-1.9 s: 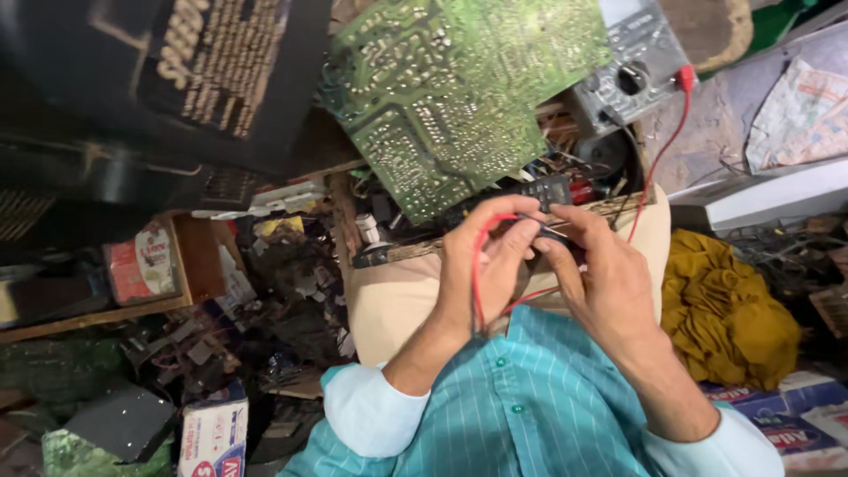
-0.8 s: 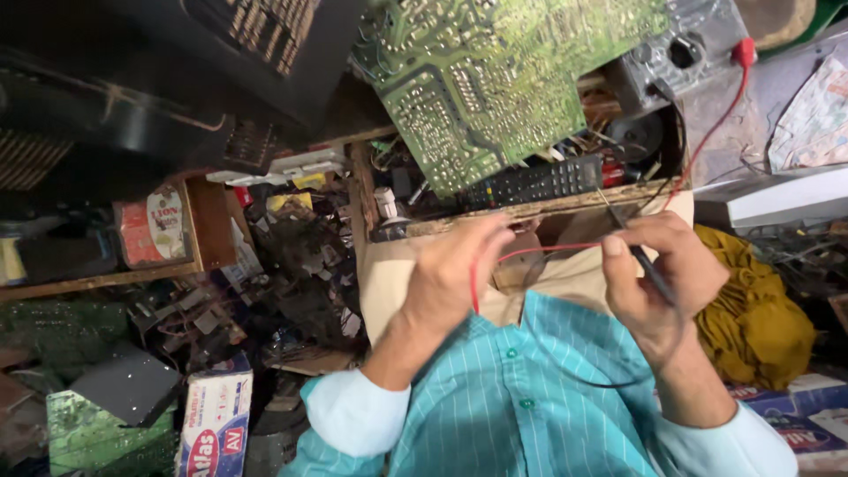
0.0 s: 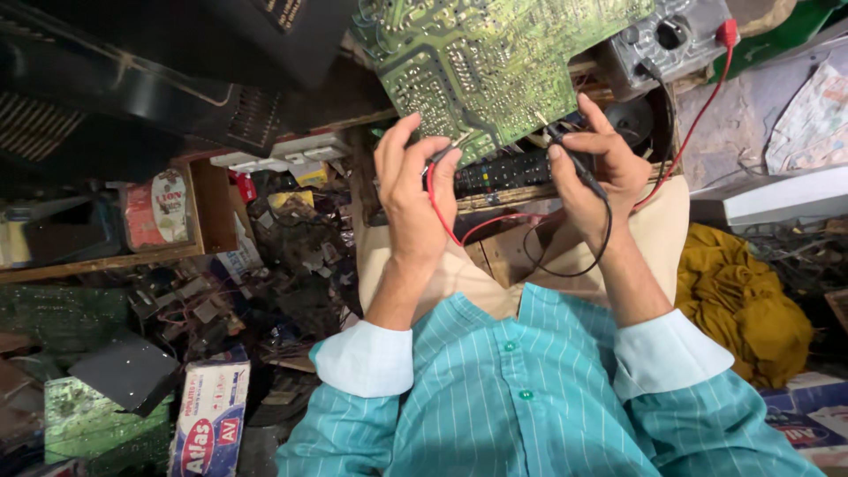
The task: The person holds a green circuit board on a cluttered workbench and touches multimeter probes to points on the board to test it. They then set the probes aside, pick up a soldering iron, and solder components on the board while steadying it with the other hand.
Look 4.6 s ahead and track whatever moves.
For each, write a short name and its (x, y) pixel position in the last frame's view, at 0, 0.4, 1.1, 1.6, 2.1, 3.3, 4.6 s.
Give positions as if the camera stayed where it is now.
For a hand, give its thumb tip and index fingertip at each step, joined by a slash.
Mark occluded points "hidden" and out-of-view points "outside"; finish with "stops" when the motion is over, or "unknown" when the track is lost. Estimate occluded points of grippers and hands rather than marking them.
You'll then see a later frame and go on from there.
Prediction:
test probe with red lead: (444, 151) (458, 147) (468, 147) (445, 134) (421, 60) outside outside
test probe with black lead: (574, 159) (568, 172) (579, 171) (581, 181) (563, 146) (531, 68) (527, 70)
left hand: (451, 152)/(439, 141) (468, 149)/(456, 141) (476, 154)/(463, 144) (454, 137)/(441, 127) (432, 58)/(420, 40) (469, 2)/outside outside
right hand: (558, 146)/(572, 141) (550, 152)/(561, 145) (561, 150)/(573, 150) (567, 168)/(576, 159) (542, 121)/(553, 113) (518, 55)/(532, 40) (511, 56)/(523, 36)

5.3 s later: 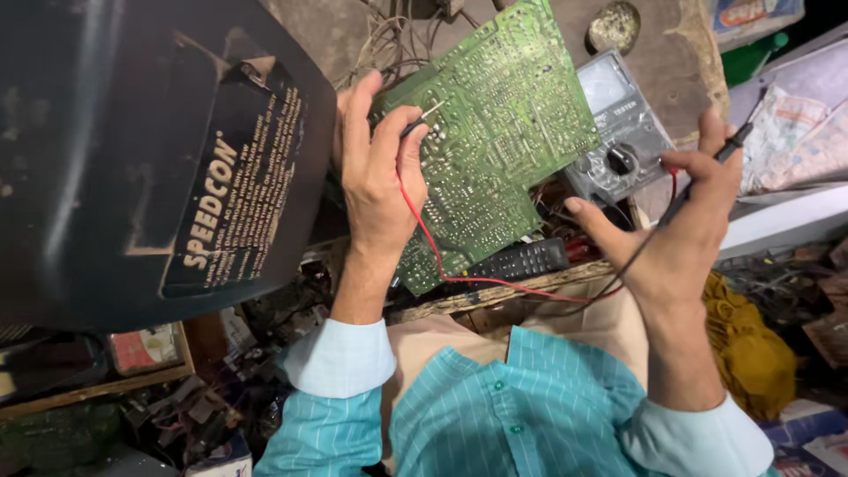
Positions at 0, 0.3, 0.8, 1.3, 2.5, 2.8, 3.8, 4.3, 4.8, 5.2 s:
gray analog multimeter: (613, 127) (619, 132) (649, 121) (636, 107) stops
test probe with red lead: (413, 125) (409, 121) (409, 129) (407, 129) (423, 127) (424, 127) (401, 145) (387, 216) (388, 170) (391, 150)
test probe with black lead: (709, 166) (692, 168) (719, 182) (758, 190) (500, 183) (494, 179) (519, 183) (495, 231) (496, 204) (481, 166)
large green circuit board: (480, 143) (480, 143) (473, 160) (471, 159) (471, 142) stops
left hand: (420, 127)/(411, 114) (415, 126)/(406, 112) (414, 134)/(407, 119) (413, 134)/(408, 119) (427, 135)/(420, 115) (426, 135)/(419, 116) (405, 148)/(394, 133) (393, 220)/(384, 213) (395, 180)/(386, 166) (402, 152)/(390, 146)
right hand: (580, 201)/(670, 165) (575, 199)/(650, 178) (591, 187)/(679, 179) (603, 208)/(696, 185) (481, 162)/(489, 153) (475, 162)/(481, 157) (498, 162)/(510, 156) (478, 217)/(487, 205) (475, 187)/(484, 173) (463, 152)/(471, 141)

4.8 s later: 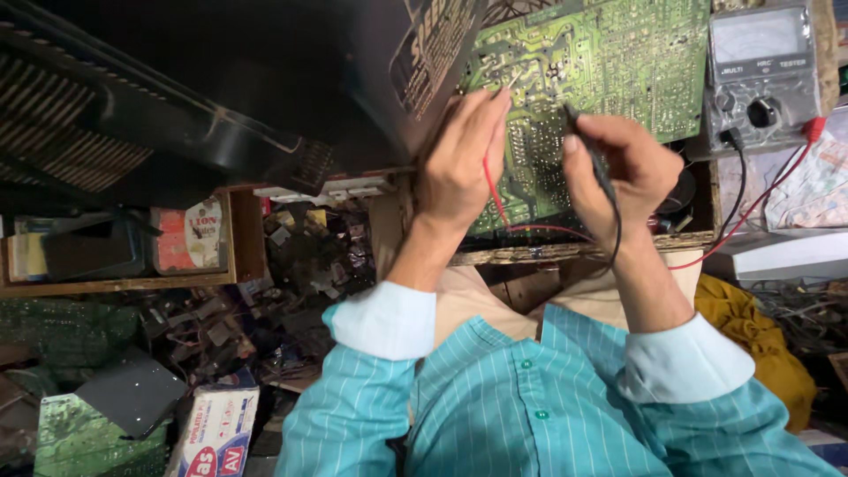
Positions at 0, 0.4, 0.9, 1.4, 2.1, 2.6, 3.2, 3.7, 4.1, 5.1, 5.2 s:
test probe with red lead: (501, 95) (504, 78) (503, 75) (505, 75) (502, 73) (488, 125) (503, 157) (506, 148) stops
test probe with black lead: (591, 156) (584, 115) (576, 111) (576, 104) (569, 110) (596, 177) (578, 191) (571, 171) (569, 170) (569, 175) (572, 177)
left hand: (502, 110)/(502, 89) (513, 83)/(507, 72) (512, 85)/(506, 73) (511, 84)/(505, 70) (507, 84)/(501, 66) (490, 138)/(485, 120) (516, 155)/(507, 153) (520, 150)/(513, 143) (515, 150)/(509, 142) stops
right hand: (572, 136)/(586, 122) (568, 98)/(581, 87) (563, 99)/(575, 89) (562, 91)/(573, 80) (551, 96)/(562, 86) (578, 158)/(592, 149) (562, 171)/(575, 170) (554, 154)/(565, 149) (552, 154)/(564, 149) (546, 159)/(556, 155) (548, 158)/(558, 154)

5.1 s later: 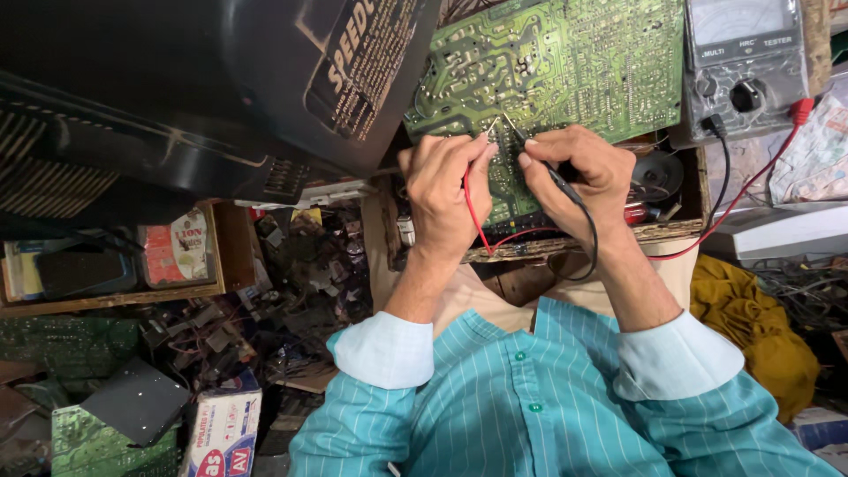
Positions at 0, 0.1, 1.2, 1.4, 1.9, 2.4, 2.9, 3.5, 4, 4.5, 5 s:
test probe with red lead: (482, 140) (482, 141) (477, 129) (478, 129) (480, 127) (469, 154) (476, 163) (480, 155) (481, 155) (478, 167) (475, 163)
test probe with black lead: (551, 171) (554, 172) (550, 170) (550, 170) (548, 172) (577, 193) (560, 197) (554, 183) (554, 181) (566, 188) (564, 186)
left hand: (490, 147)/(485, 140) (491, 147)/(486, 138) (477, 132)/(480, 115) (478, 134)/(481, 116) (478, 133)/(481, 116) (477, 156)/(471, 147) (486, 162)/(478, 158) (487, 157)/(481, 149) (486, 156)/(480, 148) (486, 165)/(480, 159) (481, 163)/(476, 157)
right hand: (527, 154)/(536, 151) (529, 154)/(538, 150) (527, 154)/(540, 152) (527, 157)/(537, 155) (525, 157)/(535, 155) (559, 179)/(573, 172) (539, 179)/(552, 178) (534, 163)/(546, 162) (533, 162)/(546, 161) (543, 167)/(557, 169) (542, 166)/(554, 167)

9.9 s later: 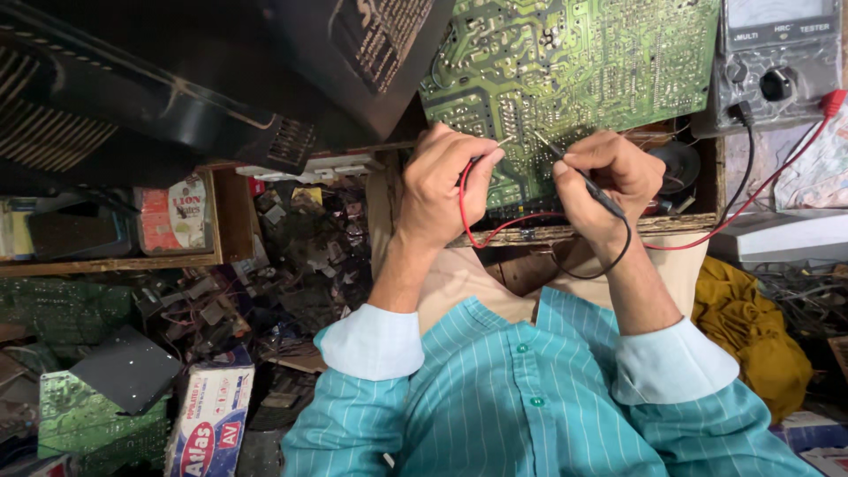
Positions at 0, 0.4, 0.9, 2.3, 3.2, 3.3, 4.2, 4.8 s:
test probe with red lead: (486, 151) (487, 154) (487, 153) (470, 138) (486, 170) (522, 197) hidden hidden
test probe with black lead: (587, 182) (586, 183) (582, 192) (604, 164) (604, 170) (630, 208) (741, 105) (815, 36)
left hand: (494, 152)/(491, 148) (495, 155)/(490, 151) (496, 152)/(493, 148) (477, 141)/(471, 134) (492, 170)/(489, 167) (528, 195)/(530, 193) (513, 217)/(529, 203) (377, 197)/(373, 183)
right hand: (564, 159)/(578, 163) (561, 161)/(575, 166) (560, 165)/(574, 169) (586, 148)/(595, 133) (585, 166)/(586, 157) (607, 191)/(593, 183) (753, 107)/outside (699, 114)/outside

